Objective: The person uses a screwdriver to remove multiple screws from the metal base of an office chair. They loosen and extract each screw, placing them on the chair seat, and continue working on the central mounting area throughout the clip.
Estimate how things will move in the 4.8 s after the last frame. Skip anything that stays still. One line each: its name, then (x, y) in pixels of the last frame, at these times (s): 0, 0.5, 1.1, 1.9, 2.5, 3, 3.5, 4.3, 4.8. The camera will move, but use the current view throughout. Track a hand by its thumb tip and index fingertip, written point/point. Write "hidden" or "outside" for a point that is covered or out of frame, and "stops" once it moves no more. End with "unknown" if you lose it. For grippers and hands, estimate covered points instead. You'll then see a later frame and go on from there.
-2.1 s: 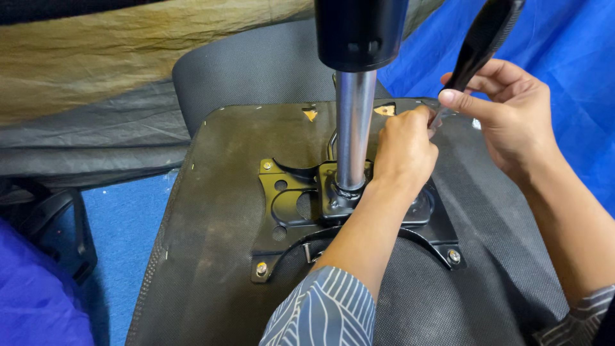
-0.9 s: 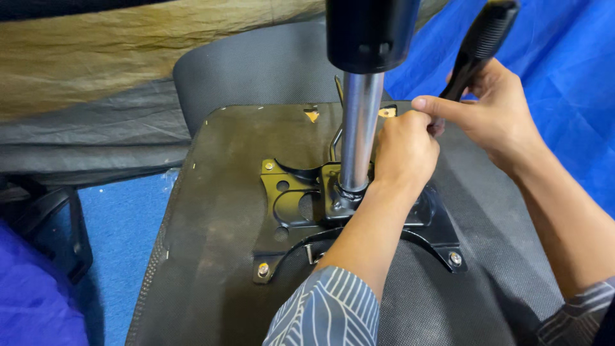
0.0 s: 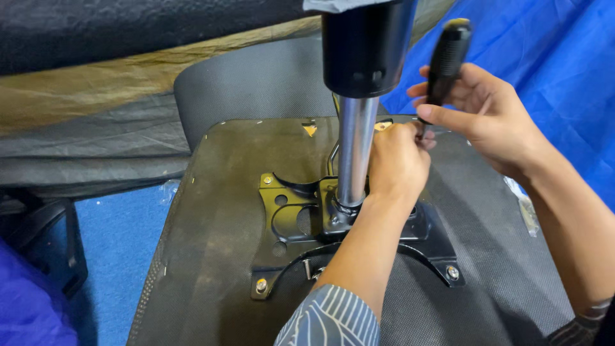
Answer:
black-handled screwdriver: (437, 88) (450, 92) (446, 93) (434, 97) (449, 99) (447, 96) (453, 91) (440, 92) (453, 94)
left hand: (418, 141)/(428, 136) (423, 151)/(431, 135) (416, 145)/(435, 132) (415, 151)/(422, 144) (433, 146)/(433, 142) (437, 148)/(428, 138) (423, 143)/(431, 139) stops
right hand: (425, 110)/(424, 77) (415, 118)/(433, 103) (444, 120)/(431, 86) (439, 136)/(427, 93) (437, 134)/(436, 85) (438, 125)/(436, 92) (448, 118)/(435, 62) (425, 113)/(443, 80) (449, 114)/(444, 54)

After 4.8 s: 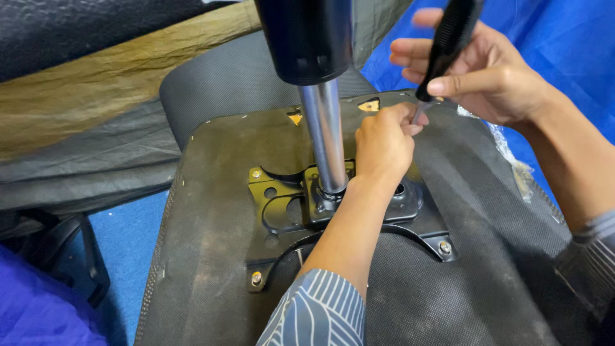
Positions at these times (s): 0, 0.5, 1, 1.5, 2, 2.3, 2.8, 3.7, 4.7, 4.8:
black-handled screwdriver: (438, 67) (420, 63) (438, 64) (424, 64) (434, 62) (426, 62) (431, 63) (431, 58) (422, 59) (416, 59)
right hand: (434, 89)/(423, 26) (405, 43)/(421, 77) (418, 30)/(434, 72) (443, 30)/(419, 71) (429, 27)/(445, 64) (408, 24)/(424, 59) (403, 15)/(422, 55) (444, 21)/(446, 47) (404, 34)/(424, 52) (396, 37)/(415, 54)

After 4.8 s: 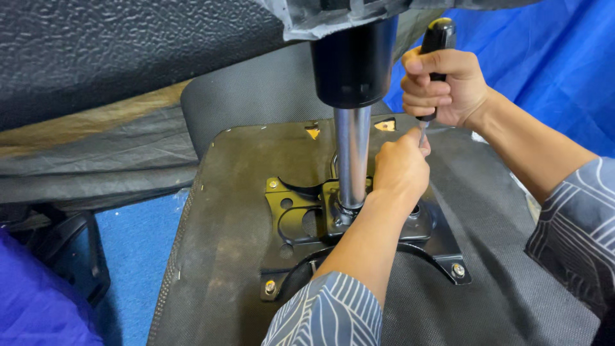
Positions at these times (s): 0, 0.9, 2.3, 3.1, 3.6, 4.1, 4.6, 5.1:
black-handled screwdriver: (431, 85) (439, 85) (448, 89) (449, 88) (449, 87) (452, 88) (450, 85) (442, 88)
right hand: (416, 63)/(432, 81) (411, 49)/(435, 85) (446, 49)/(458, 82) (446, 33)/(447, 75) (430, 51)/(427, 58) (482, 64)/(483, 75) (440, 41)/(452, 67) (431, 80)/(397, 65)

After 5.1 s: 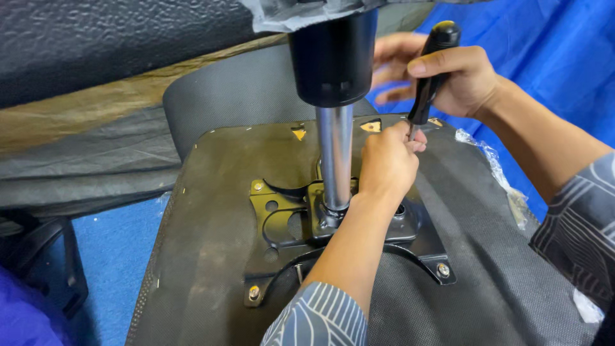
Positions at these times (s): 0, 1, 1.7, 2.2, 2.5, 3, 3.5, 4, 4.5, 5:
black-handled screwdriver: (428, 86) (429, 91) (427, 88) (446, 84) (440, 86) (436, 89) (460, 93) (447, 94) (428, 144) (325, 175)
left hand: (413, 143)/(419, 141) (415, 148)/(419, 148) (414, 152)/(419, 139) (410, 157)/(429, 133) (409, 157)/(424, 143) (416, 154)/(421, 150) (415, 157)/(424, 153) (437, 134)/(432, 137) (405, 182)/(409, 181) (305, 204)/(317, 223)
right hand: (416, 77)/(382, 63) (413, 72)/(432, 91) (406, 73)/(407, 85) (468, 57)/(431, 78) (445, 72)/(459, 87) (414, 73)/(443, 88) (447, 56)/(450, 72) (501, 56)/(463, 69) (412, 154)/(415, 169) (369, 262)/(354, 247)

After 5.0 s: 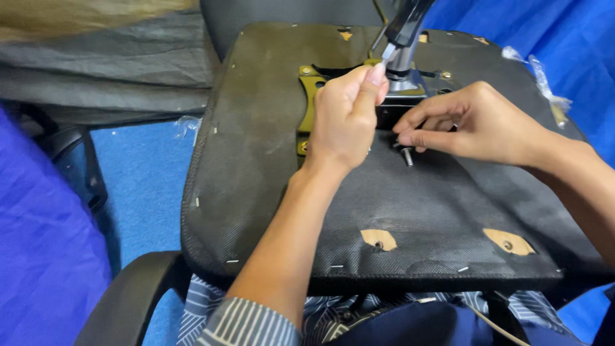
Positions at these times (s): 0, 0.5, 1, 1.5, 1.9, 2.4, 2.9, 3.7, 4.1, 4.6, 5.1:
black-handled screwdriver: (396, 42) (322, 52) (309, 58) (339, 62) (322, 27) (346, 36) (350, 37) (327, 33) (328, 37) (318, 46) (293, 42)
office chair seat with metal base and gas lift: (384, 130) (384, 130) (384, 130) (384, 130) (384, 130) (384, 130) (398, 123) (387, 117) (387, 116) (387, 124) (381, 119)
silver screw: (407, 157) (407, 157) (415, 159) (449, 113) hidden hidden hidden hidden hidden (392, 23) (376, 37)
left hand: (376, 66)/(376, 98) (313, 77)/(325, 112) (319, 84)/(313, 124) (346, 79)/(328, 130) (322, 47)/(326, 92) (348, 56)/(365, 80) (352, 54)/(359, 84) (334, 49)/(345, 81) (337, 57)/(354, 81) (331, 61)/(348, 93) (309, 46)/(328, 72)
right hand: (413, 141)/(399, 133) (404, 150)/(402, 141) (413, 175)/(406, 154) (459, 118)/(451, 111) (428, 70)/(425, 67) (395, 23)/(390, 35) (440, 19)/(421, 32) (422, 3)/(405, 15) (419, 8)/(406, 22) (397, 27)/(391, 33) (380, 42)/(383, 32)

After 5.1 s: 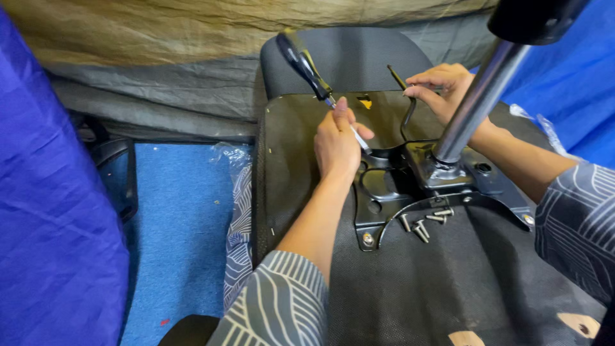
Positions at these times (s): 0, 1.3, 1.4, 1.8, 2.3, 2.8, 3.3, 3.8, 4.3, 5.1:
black-handled screwdriver: (322, 91) (319, 82) (319, 82) (321, 82) (364, 47) (405, 29) (393, 35) (388, 33) (391, 34) (384, 26)
silver screw: (407, 90) (360, 95) (360, 95) (362, 95) hidden hidden hidden hidden hidden hidden
left hand: (340, 97)/(356, 122) (346, 103)/(352, 112) (346, 102)/(352, 111) (349, 103)/(354, 109) (367, 88)/(367, 102) (358, 120)/(346, 82) (364, 118)/(355, 91) stops
right hand: (409, 92)/(411, 83) (366, 96)/(363, 96) (366, 94)/(360, 94) (367, 93)/(359, 91) (368, 71)/(358, 51) (398, 31)/(415, 8) (385, 41)/(396, 21) (384, 36)/(393, 12) (386, 39)/(395, 14) (375, 33)/(382, 23)

